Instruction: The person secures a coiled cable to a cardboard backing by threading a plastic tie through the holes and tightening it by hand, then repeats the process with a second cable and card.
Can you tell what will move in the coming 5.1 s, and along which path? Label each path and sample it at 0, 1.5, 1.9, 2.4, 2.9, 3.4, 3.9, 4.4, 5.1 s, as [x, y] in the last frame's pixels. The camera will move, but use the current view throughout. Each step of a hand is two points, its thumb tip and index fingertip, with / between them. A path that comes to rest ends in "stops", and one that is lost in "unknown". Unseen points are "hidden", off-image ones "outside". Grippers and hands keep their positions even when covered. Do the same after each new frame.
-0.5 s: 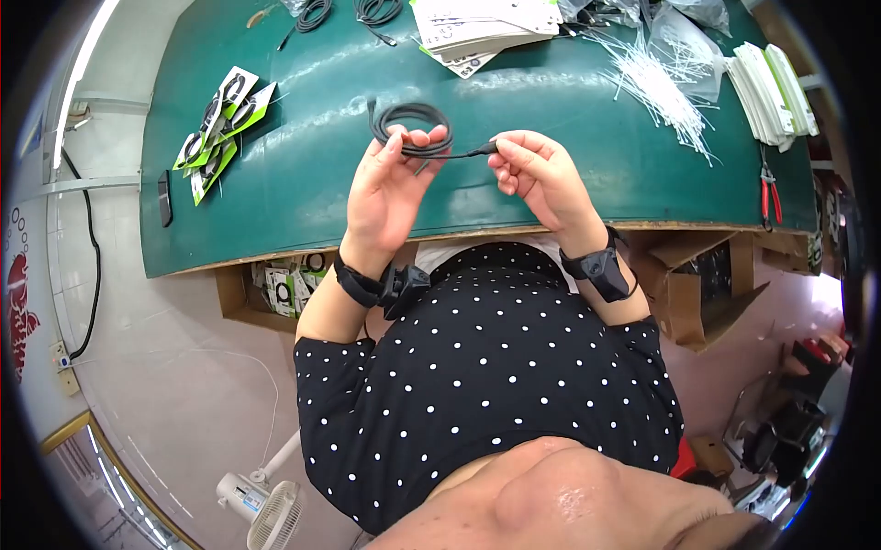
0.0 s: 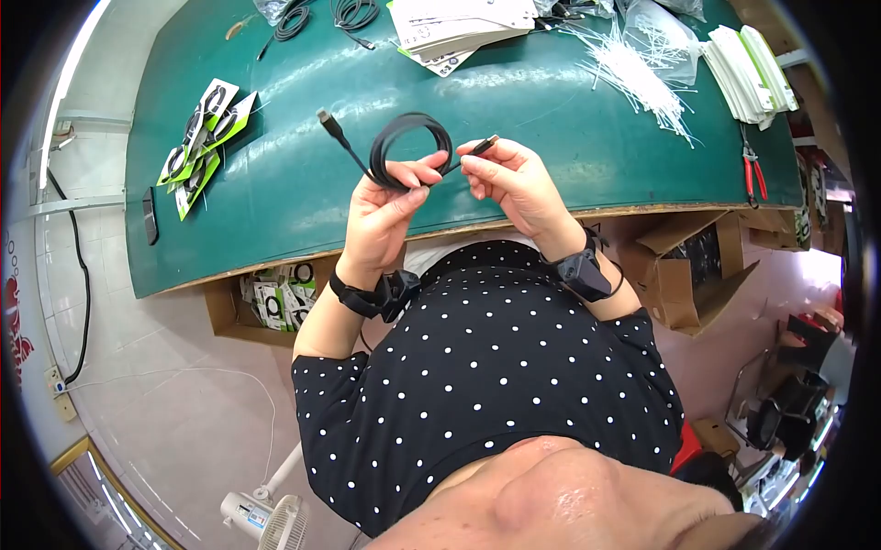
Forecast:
coiled black cable: [410, 151] [467, 124] [468, 116] [482, 146] [479, 151] [469, 156] stops
left hand: [416, 189]/[412, 178] [391, 119]/[443, 94] [390, 115]/[433, 85] [440, 117]/[468, 115] [421, 123]/[467, 136] [463, 127]/[465, 127] [460, 123]/[467, 127] [460, 122]/[471, 122] [465, 123]/[479, 123]
right hand: [474, 161]/[461, 154] [531, 106]/[491, 110] [548, 100]/[505, 98] [532, 98]/[496, 114] [526, 106]/[493, 120] [495, 118]/[466, 113] [478, 141]/[476, 142] [487, 135]/[487, 159] [494, 136]/[494, 160]

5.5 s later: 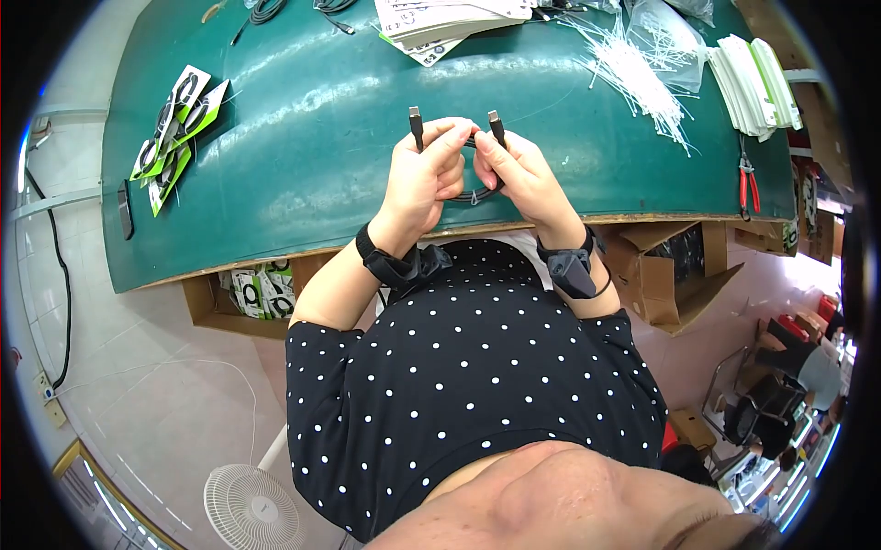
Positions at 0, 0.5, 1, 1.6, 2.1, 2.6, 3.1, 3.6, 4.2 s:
coiled black cable: [461, 165] [473, 173] [488, 181] [556, 187] [581, 155] [587, 149] [573, 142] [531, 157] [474, 191]
white and green backing card: [452, 5] [452, 5] [452, 5] [452, 5] outside outside [472, 173] [461, 188] [483, 201]
left hand: [460, 129]/[473, 129] [471, 137]/[486, 140] [484, 154]/[499, 155] [520, 77]/[528, 42] [479, 36]/[494, 1] [482, 28]/[493, 7] [464, 212]/[481, 187] [427, 225]/[439, 203] [464, 240]/[472, 226]
right hand: [483, 137]/[485, 166] [493, 133]/[488, 165] [504, 150]/[502, 179] [577, 161]/[578, 191] [613, 133]/[605, 169] [627, 125]/[613, 165] [614, 121]/[600, 158] [562, 133]/[556, 167] [488, 185]/[489, 196]

